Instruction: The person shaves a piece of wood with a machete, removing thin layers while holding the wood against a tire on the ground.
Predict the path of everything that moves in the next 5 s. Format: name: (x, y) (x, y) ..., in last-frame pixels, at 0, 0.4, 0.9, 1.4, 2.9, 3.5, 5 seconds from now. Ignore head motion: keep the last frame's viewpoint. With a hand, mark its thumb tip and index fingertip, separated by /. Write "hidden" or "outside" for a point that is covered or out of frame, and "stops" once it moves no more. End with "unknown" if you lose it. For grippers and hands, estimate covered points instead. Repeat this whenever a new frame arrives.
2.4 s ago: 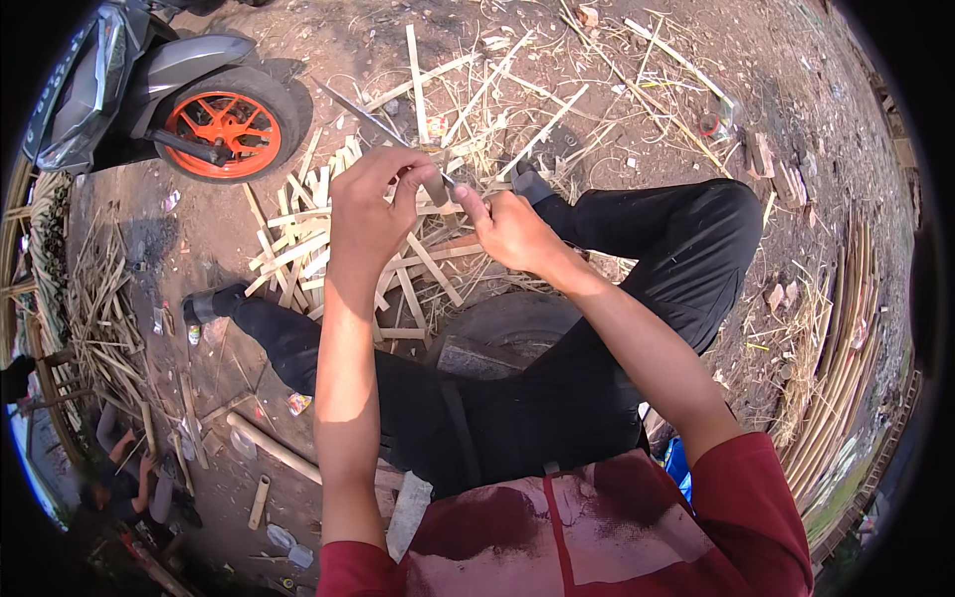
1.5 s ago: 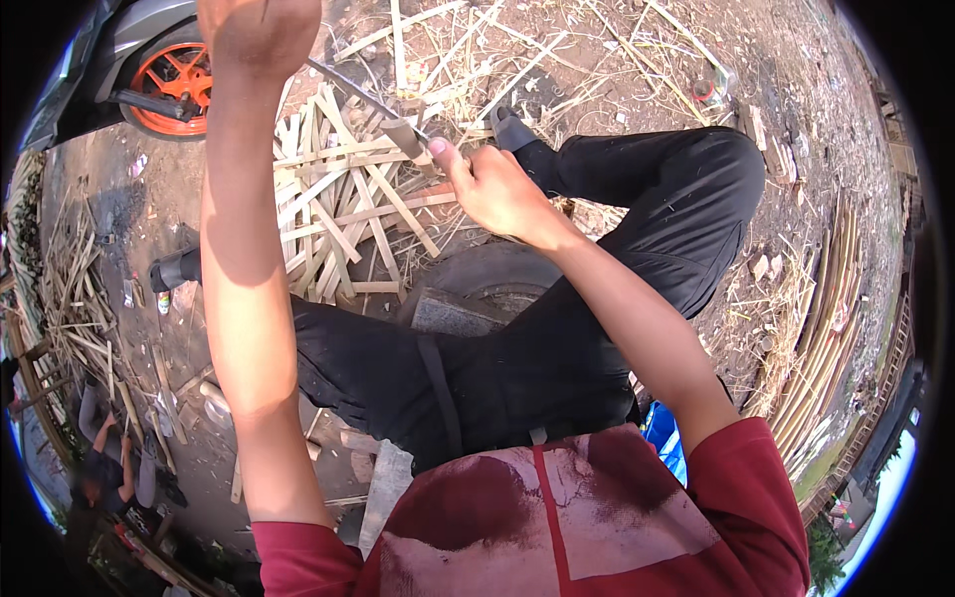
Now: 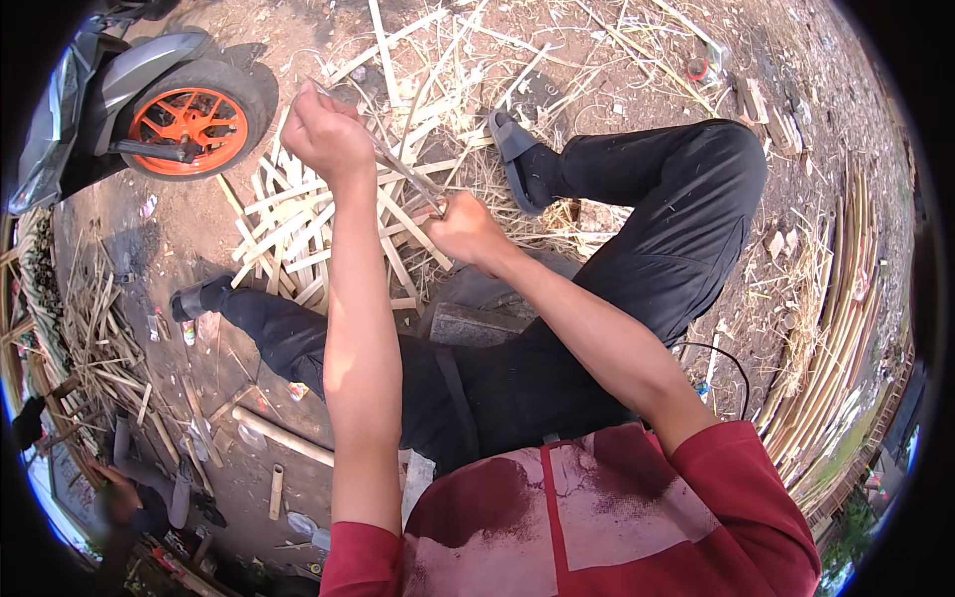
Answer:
machete with wooden handle: (406, 173) (416, 182) (431, 182) (392, 173) (429, 146) (420, 155) (431, 69)
flat bamboo strip: (382, 160) (394, 182) (381, 158) (371, 164) (347, 182) (365, 150) hidden
left hand: (305, 86)/(329, 117) (298, 82)/(327, 107) (288, 92)/(311, 118) (270, 108)/(299, 133) (242, 193)/(274, 193) (299, 100)/(313, 131) (350, 52)/(372, 71)
right hand: (439, 225)/(447, 229) (436, 235)/(437, 244) (445, 231)/(458, 231) (430, 233)/(443, 230) (449, 215)/(454, 213) (453, 204)/(459, 231) (466, 98)/(463, 159)

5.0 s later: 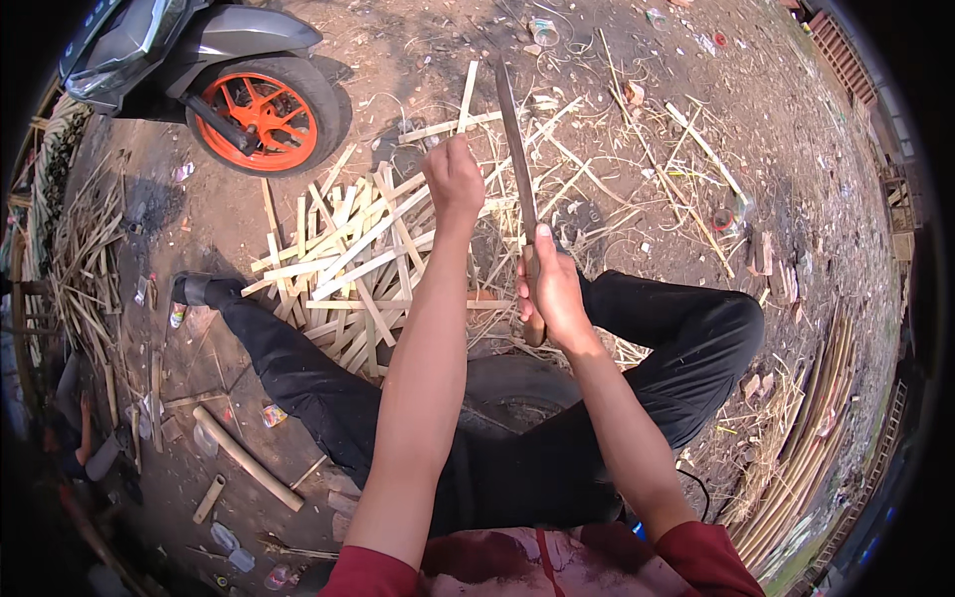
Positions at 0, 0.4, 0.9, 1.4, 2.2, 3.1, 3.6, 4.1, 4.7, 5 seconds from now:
machete with wooden handle: (522, 187) (494, 274) (502, 292) (493, 290) (551, 172) (499, 302) (513, 235) (488, 291) (500, 258) (495, 292)
left hand: (455, 137)/(465, 162) (421, 129)/(426, 153) (438, 138)/(439, 147) (424, 131)/(438, 159) (407, 133)/(421, 156) (410, 132)/(424, 156) (427, 132)/(437, 151) (408, 138)/(422, 155) (444, 129)/(442, 131) (455, 124)/(454, 146)
right hand: (545, 226)/(522, 276) (511, 292)/(505, 331) (519, 295)/(513, 333) (509, 315)/(515, 353) (552, 222)/(530, 265) (502, 341)/(515, 350) (508, 295)/(512, 302) (492, 335)/(505, 343) (512, 309)/(519, 311) (494, 320)/(502, 329)

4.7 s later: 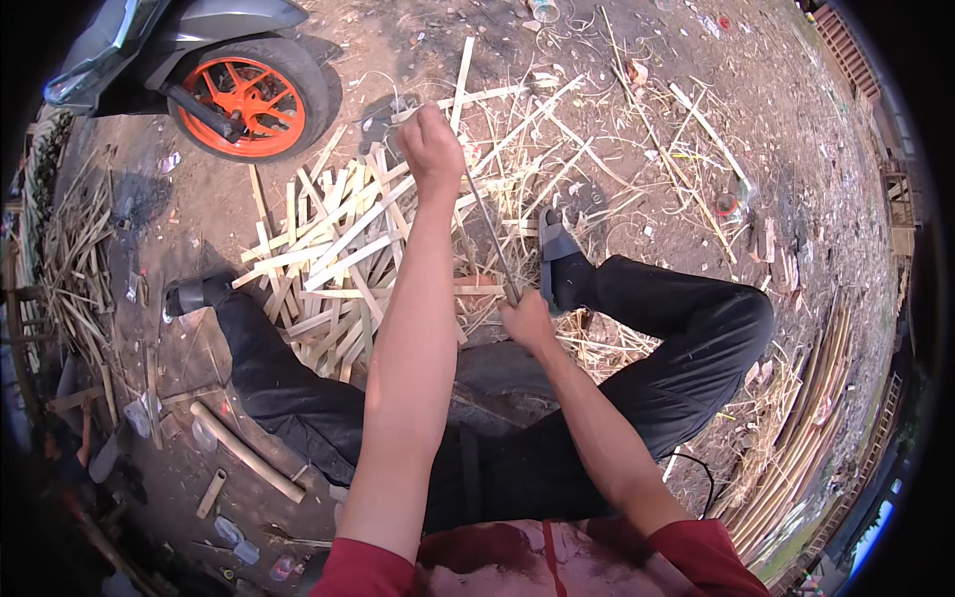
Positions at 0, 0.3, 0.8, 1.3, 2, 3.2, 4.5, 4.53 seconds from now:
machete with wooden handle: (495, 246) (491, 282) (630, 136) (481, 278) (568, 165) (494, 274) (513, 273) (516, 238)
flat bamboo strip: (457, 221) (460, 227) (428, 212) (443, 212) (445, 214) hidden (484, 260) (470, 233)
left hand: (435, 114)/(432, 116) (447, 110)/(446, 133) (390, 107)/(402, 130) (412, 113)/(423, 135) (405, 105)/(421, 133) (472, 104)/(479, 119) (462, 92)/(464, 98) (447, 93)/(449, 99)
right hand: (508, 299)/(515, 301) (490, 312)/(499, 320) (597, 190)/(611, 222) (481, 315)/(488, 323) (524, 228)/(534, 252) (489, 286)/(494, 295) (506, 311)/(507, 315) (520, 296)/(524, 300)

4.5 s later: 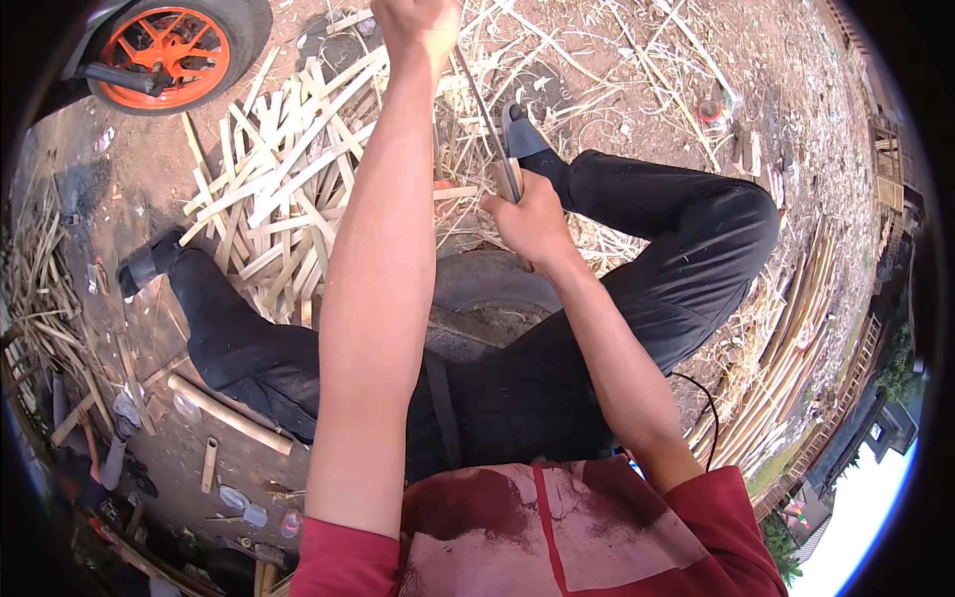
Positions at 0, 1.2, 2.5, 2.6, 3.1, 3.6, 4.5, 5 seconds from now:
machete with wooden handle: (491, 128) (447, 176) (501, 158) (508, 153) (451, 229) (547, 65) (597, 96) (474, 190)
flat bamboo strip: (437, 127) (383, 108) hidden hidden (380, 175) (409, 164) (456, 148) (466, 150)
left hand: outside (322, 6)/(340, 31) (323, 8)/(347, 35) outside/(369, 18) (352, 20)/(359, 59) (404, 27)/(412, 70) (427, 16)/(441, 50) (441, 22)/(451, 58)
right hand: (498, 194)/(502, 199) (474, 240)/(486, 237) (540, 174)/(554, 172) (543, 165)/(558, 160) (439, 248)/(448, 265) (521, 120)/(504, 154) (598, 23)/(567, 68) (481, 180)/(466, 205)

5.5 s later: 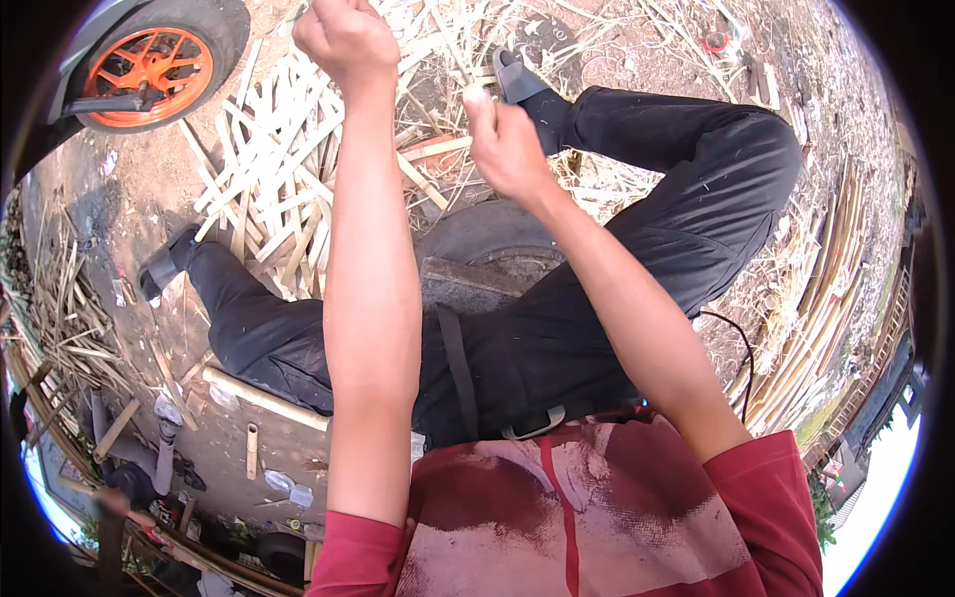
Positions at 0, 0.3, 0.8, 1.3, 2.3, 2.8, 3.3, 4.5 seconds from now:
machete with wooden handle: (461, 72) (434, 28) (460, 12) (461, 46) (422, 41) (503, 15) (459, 144) (476, 157)
flat bamboo strip: (407, 101) (398, 103) (373, 100) (373, 81) (374, 72) (383, 77) (392, 72) (363, 156)
left hand: outside/(359, 23) (317, 10)/(342, 41) (268, 24)/(284, 45) outside/(302, 9) outside/(303, 6) outside outside (273, 188)/(291, 220)
right hand: (470, 97)/(482, 133) (441, 7)/(446, 68) (454, 17)/(458, 71) (466, 84)/(475, 124) (457, 72)/(470, 121) (485, 63)/(475, 112) (478, 157)/(494, 199) (532, 179)/(532, 173)

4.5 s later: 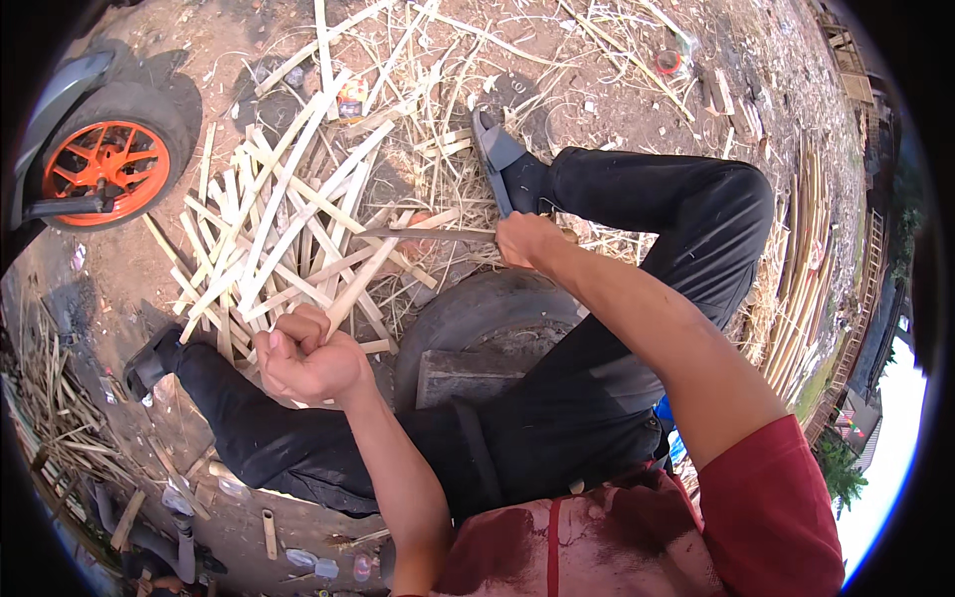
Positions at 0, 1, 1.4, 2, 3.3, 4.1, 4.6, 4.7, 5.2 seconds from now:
machete with wooden handle: (455, 234) (436, 280) (456, 275) (408, 204) (384, 238) (374, 267) (381, 263) (379, 235) (360, 239)
flat bamboo strip: (358, 282) (340, 297) (473, 347) (412, 238) (339, 227) (256, 276) stops
left hand: (272, 332)/(296, 359) (294, 349)/(309, 366) (357, 226)/(354, 270) (295, 133)/(323, 171) (192, 107)/(224, 132) (299, 275)/(278, 273) (370, 285)/(391, 288) (369, 280)/(390, 285) (359, 267)/(371, 283)
right hand: (515, 250)/(513, 241) (429, 304)/(445, 312) (444, 306)/(450, 315) (419, 249)/(428, 263) (415, 278)/(434, 298) (393, 325)/(412, 308) (405, 337)/(406, 314) (414, 338)/(411, 294) (648, 228)/(645, 238)

